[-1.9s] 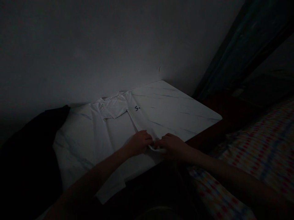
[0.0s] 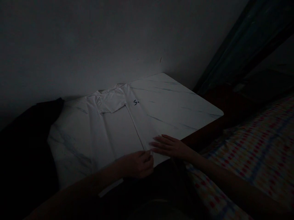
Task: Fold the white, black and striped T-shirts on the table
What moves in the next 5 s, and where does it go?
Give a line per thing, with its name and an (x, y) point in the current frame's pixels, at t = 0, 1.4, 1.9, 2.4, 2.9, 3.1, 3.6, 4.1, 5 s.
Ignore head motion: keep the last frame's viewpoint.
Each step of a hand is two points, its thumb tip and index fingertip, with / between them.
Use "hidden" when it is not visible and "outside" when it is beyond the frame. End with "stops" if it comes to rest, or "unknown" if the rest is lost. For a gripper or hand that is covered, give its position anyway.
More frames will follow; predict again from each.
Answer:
white T-shirt: (121, 131) (124, 145) (116, 134) (108, 122) (116, 120) stops
left hand: (150, 168)/(150, 166) (98, 215)/(111, 202) unknown
right hand: (165, 149)/(153, 150) (170, 169)/(156, 163) unknown

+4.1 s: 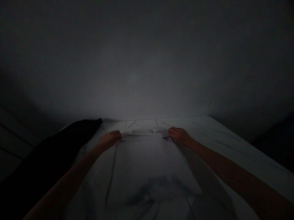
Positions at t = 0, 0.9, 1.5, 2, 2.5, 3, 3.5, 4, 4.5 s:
white T-shirt: (148, 166) (146, 164) (145, 165) (144, 165) (144, 163) (147, 163) (148, 160) stops
left hand: (118, 138)/(121, 140) (121, 138)/(119, 138) (123, 135)/(116, 136) (124, 135)/(117, 136) (123, 137)/(119, 134) (121, 142)/(115, 139) (119, 149)/(115, 143) (131, 147)/(128, 139) (129, 143)/(122, 136)
right hand: (170, 134)/(168, 136) (168, 134)/(165, 133) (163, 134)/(169, 132) (165, 138)/(171, 134) (166, 134)/(169, 132) (169, 135)/(172, 137) (175, 141)/(179, 136) (164, 140)/(162, 133) (162, 138)/(164, 131)

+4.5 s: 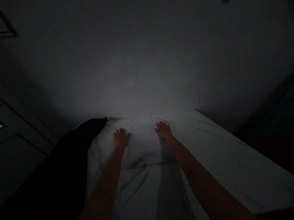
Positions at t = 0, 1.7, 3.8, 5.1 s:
white T-shirt: (143, 145) hidden (190, 125) (190, 125)
black T-shirt: (60, 171) (60, 171) (60, 171) (129, 173)

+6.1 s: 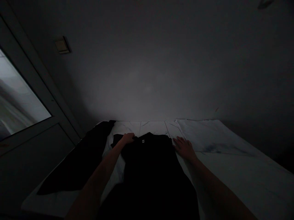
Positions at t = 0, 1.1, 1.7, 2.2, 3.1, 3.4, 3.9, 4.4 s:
black T-shirt: (152, 180) (151, 152) (151, 141) (150, 144) (150, 145) (151, 147) (154, 147) (153, 150)
left hand: (139, 139)/(138, 138) (148, 123)/(150, 122) (140, 126)/(139, 126) (140, 129)/(142, 129) (144, 124)/(147, 121) (153, 135)/(153, 125) (147, 129)/(150, 129) (144, 127)/(148, 129)
right hand: (174, 145)/(174, 139) (155, 122)/(160, 113) (162, 119)/(163, 120) (158, 125)/(157, 120) (158, 126)/(158, 121) (158, 130)/(160, 127) (157, 127)/(157, 125) (157, 128)/(158, 130)

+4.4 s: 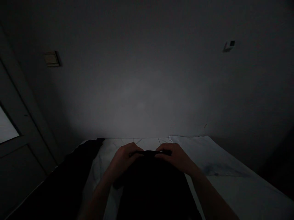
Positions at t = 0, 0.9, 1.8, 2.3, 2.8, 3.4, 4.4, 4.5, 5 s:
black T-shirt: (154, 189) (143, 100) (134, 103) (133, 121) (131, 115) (131, 109) (140, 166) (137, 172) (144, 193)
left hand: (140, 152)/(144, 154) (84, 26)/(85, 27) (91, 39)/(93, 48) (97, 58)/(97, 64) (99, 65)/(99, 71) (86, 42)/(86, 50) (70, 74)/(74, 87) (94, 101)/(94, 108) (120, 147)/(118, 148)
right hand: (155, 153)/(155, 154) (185, 24)/(188, 25) (180, 55)/(185, 60) (183, 66)/(177, 71) (184, 70)/(181, 73) (190, 62)/(192, 67) (210, 84)/(208, 95) (188, 101)/(189, 106) (164, 145)/(163, 146)

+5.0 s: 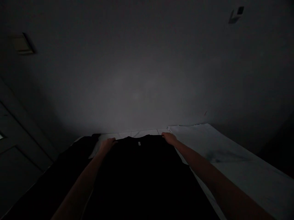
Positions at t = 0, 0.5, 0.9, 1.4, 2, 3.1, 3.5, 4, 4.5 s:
black T-shirt: (145, 183) (147, 181) (148, 191) (148, 191) (148, 191) (149, 201) (147, 214) (147, 214) (139, 169)
left hand: (116, 142)/(115, 143) (121, 135)/(120, 135) (131, 137)/(131, 132) (120, 149)/(118, 144) (104, 196)/(106, 181) outside outside (163, 148)/(167, 143) (169, 141)/(170, 139)
right hand: (163, 137)/(161, 138) (161, 131)/(160, 131) (145, 136)/(145, 133) (156, 142)/(159, 137) (179, 172)/(181, 161) outside outside/(216, 210) (175, 156)/(173, 149) (191, 154)/(190, 153)

